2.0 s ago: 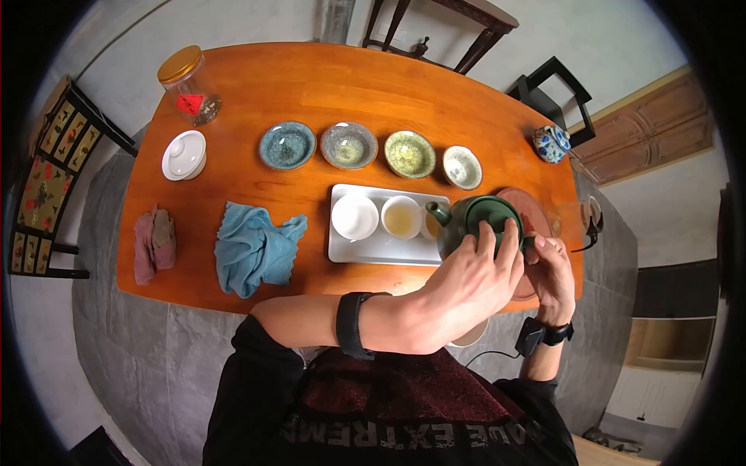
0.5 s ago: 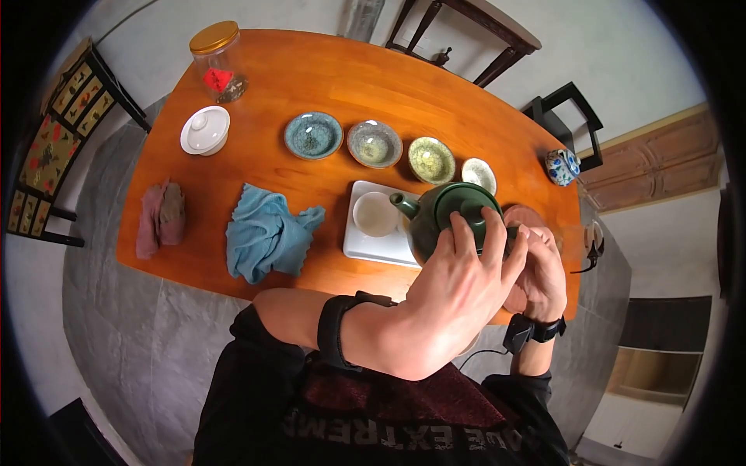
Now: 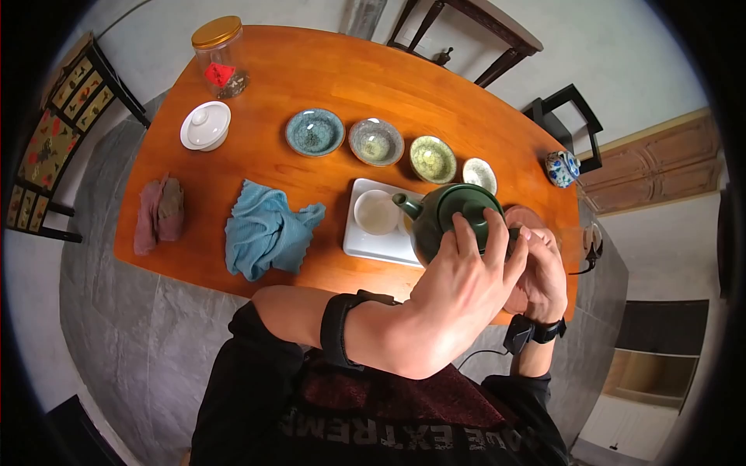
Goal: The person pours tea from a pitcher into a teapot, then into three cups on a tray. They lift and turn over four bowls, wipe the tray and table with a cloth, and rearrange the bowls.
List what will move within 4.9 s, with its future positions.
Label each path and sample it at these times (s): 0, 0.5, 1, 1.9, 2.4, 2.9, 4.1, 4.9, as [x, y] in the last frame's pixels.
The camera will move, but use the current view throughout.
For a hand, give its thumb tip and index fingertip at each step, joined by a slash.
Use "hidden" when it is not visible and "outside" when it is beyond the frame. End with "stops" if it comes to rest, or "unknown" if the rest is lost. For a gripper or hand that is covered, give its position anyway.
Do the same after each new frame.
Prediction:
green ceramic teapot: [457, 226] [458, 227] [460, 227] [464, 228] [465, 229] [466, 230] [480, 220] [530, 218]
left hand: [477, 275]/[514, 226] [476, 281]/[516, 228] [479, 278]/[516, 229] [481, 280]/[517, 234] [481, 280]/[518, 234] [482, 280]/[518, 236] [497, 281]/[530, 243] [524, 254]/[554, 239]
right hand: [525, 226]/[517, 247] [525, 228]/[517, 248] [527, 231]/[520, 250] [529, 235]/[523, 255] [529, 236]/[525, 257] [530, 237]/[527, 258] [543, 234]/[535, 254] [574, 238]/[566, 249]

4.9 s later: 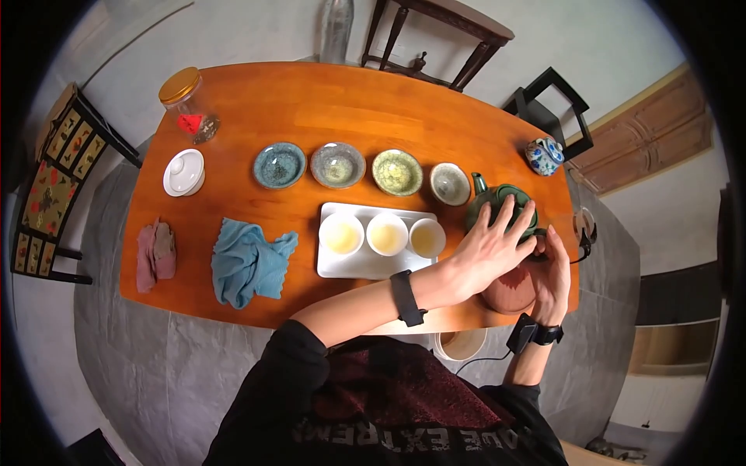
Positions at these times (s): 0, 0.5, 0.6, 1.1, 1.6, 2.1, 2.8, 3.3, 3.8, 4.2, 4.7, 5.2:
green ceramic teapot: [501, 214] [496, 211] [496, 212] [496, 212] [497, 213] [498, 213] [498, 214] [498, 213] [489, 202] [468, 189] [450, 183] [454, 186]
left hand: [498, 253]/[529, 233] [491, 248]/[523, 228] [490, 247]/[523, 228] [491, 246]/[523, 228] [493, 246]/[524, 228] [494, 247]/[524, 229] [493, 248]/[526, 232] [494, 248]/[525, 233] [491, 238]/[523, 219] [478, 222]/[510, 184] [459, 224]/[491, 175] [465, 226]/[494, 178]
right hand: [553, 227]/[546, 240] [548, 220]/[540, 235] [548, 220]/[539, 236] [550, 219]/[541, 237] [550, 220]/[542, 239] [550, 222]/[543, 239] [551, 222]/[543, 239] [549, 224]/[541, 237] [547, 212]/[538, 228] [531, 189]/[521, 207] [513, 176]/[504, 198] [515, 181]/[507, 201]

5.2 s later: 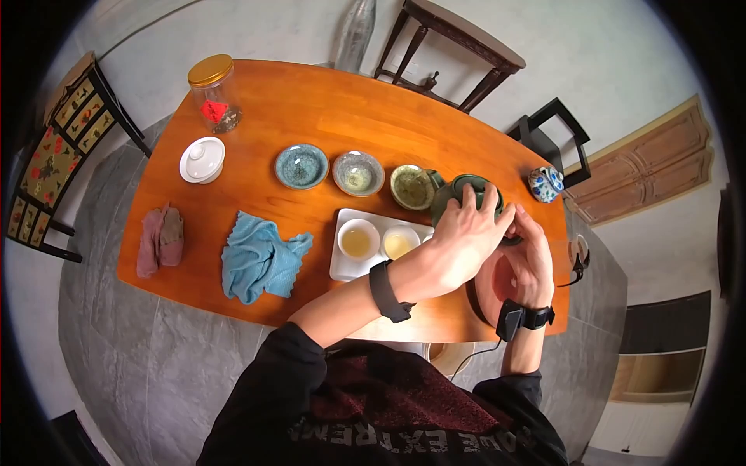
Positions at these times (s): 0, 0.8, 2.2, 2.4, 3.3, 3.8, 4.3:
green ceramic teapot: [467, 205] [471, 208] [434, 179] [422, 175] [417, 180] stops
left hand: [475, 242]/[505, 201] [478, 246]/[508, 208] [455, 226]/[481, 179] [447, 222]/[465, 175] [443, 224]/[451, 183] [443, 228]/[455, 178] unknown
right hand: [522, 205]/[513, 223] [525, 209]/[518, 226] [498, 176]/[494, 199] [484, 168]/[481, 193] [475, 168]/[470, 190] [476, 170]/[475, 194] [478, 170]/[477, 196]

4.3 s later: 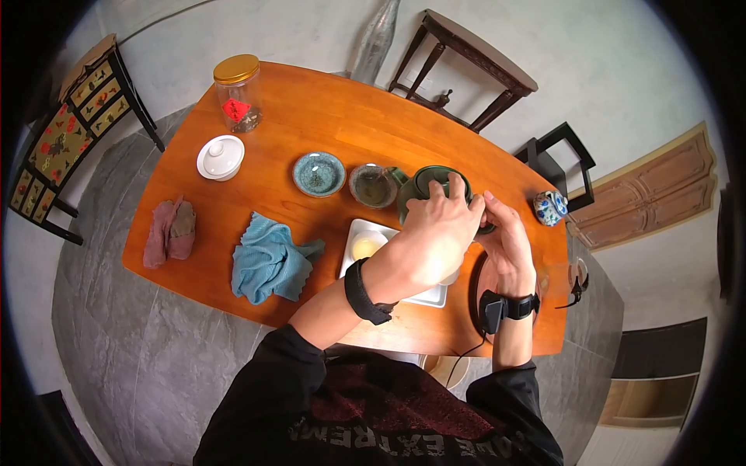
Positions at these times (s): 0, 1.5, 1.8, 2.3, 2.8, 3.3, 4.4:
green ceramic teapot: [435, 199] [382, 166] [369, 166] [365, 168] [370, 170] [377, 170] [425, 168]
right hand: [489, 192]/[486, 216] [439, 152]/[439, 171] [425, 151]/[425, 170] [420, 152]/[419, 171] [425, 155]/[416, 166] [431, 152]/[431, 174] [481, 159]/[481, 181]

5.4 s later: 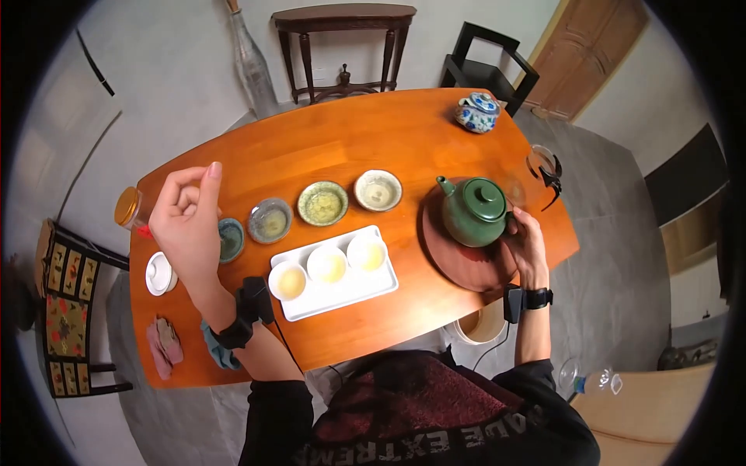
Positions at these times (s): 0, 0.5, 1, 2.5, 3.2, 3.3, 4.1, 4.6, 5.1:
left hand: [212, 167]/[209, 175] [227, 165]/[223, 171] [225, 171]/[221, 177] [264, 257]/[246, 267] [257, 253]/[240, 264] [256, 252]/[240, 264] [258, 256]/[240, 265] [277, 263]/[265, 255] [322, 292]/[315, 256]
right hand: [519, 207]/[516, 220] [518, 214]/[519, 232] [516, 211]/[515, 233] [391, 214]/[419, 227] [397, 214]/[425, 220] [397, 215]/[425, 221] [389, 221]/[417, 221] [384, 241]/[381, 216] [378, 278]/[354, 239]

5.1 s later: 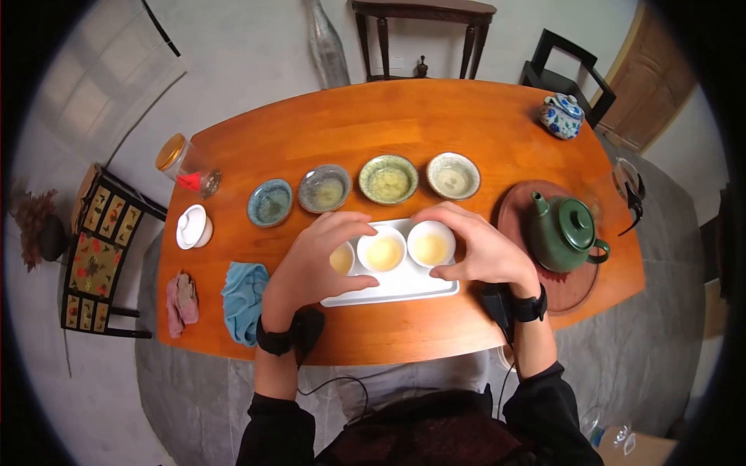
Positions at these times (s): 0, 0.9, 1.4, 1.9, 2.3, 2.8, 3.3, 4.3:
glass pitcher with black handle: [615, 190] [615, 190] [619, 194] [636, 179] [582, 164] [408, 338] [395, 340] [395, 340]
right hand: [439, 275]/[419, 224] [646, 202]/[655, 188] [630, 213]/[627, 215] [648, 196]/[640, 207] [634, 206]/[606, 198] [461, 337]/[453, 314] [446, 339]/[441, 317] [455, 336]/[436, 312]

